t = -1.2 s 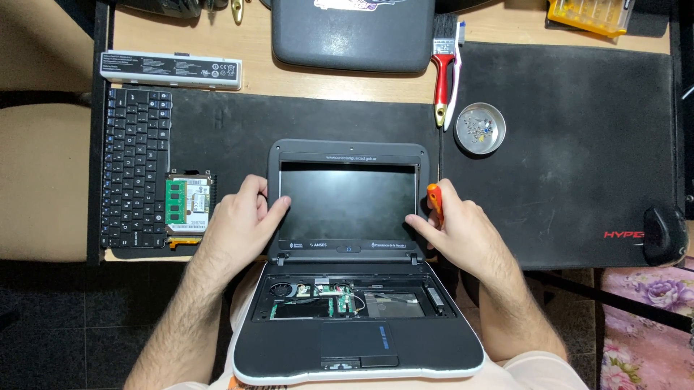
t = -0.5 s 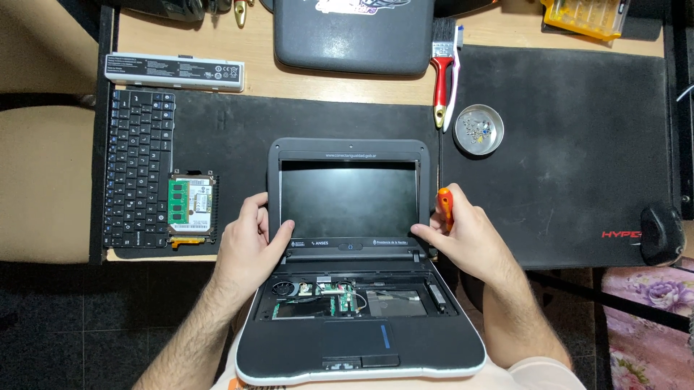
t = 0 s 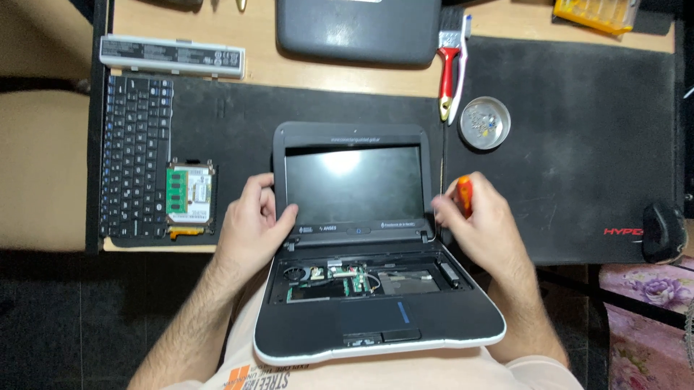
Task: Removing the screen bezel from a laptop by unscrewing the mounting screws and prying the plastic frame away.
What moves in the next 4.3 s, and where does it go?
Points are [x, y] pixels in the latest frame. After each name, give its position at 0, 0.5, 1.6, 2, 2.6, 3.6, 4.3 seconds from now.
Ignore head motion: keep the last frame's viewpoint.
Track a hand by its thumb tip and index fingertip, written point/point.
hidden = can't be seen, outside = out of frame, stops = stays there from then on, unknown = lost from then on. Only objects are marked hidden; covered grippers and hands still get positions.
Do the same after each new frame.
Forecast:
black plastic screen bezel: [354, 183] [354, 182] [352, 183] [352, 182] [356, 182] [361, 183] [345, 122]
orange-handled screwdriver: [464, 196] [332, 178] [345, 192] [362, 184] [373, 192] [460, 210] [451, 166]
left hand: [291, 210]/[275, 181] [302, 238]/[303, 217] [301, 244]/[296, 228] [299, 245]/[295, 229] [299, 246]/[295, 230] [288, 237]/[272, 180] [274, 199]/[255, 160]
right hand: [438, 202]/[449, 201] [322, 193]/[319, 156] [343, 200]/[332, 176] [357, 192]/[345, 168] [368, 200]/[356, 175] [445, 214]/[451, 218] [421, 183]/[431, 136]

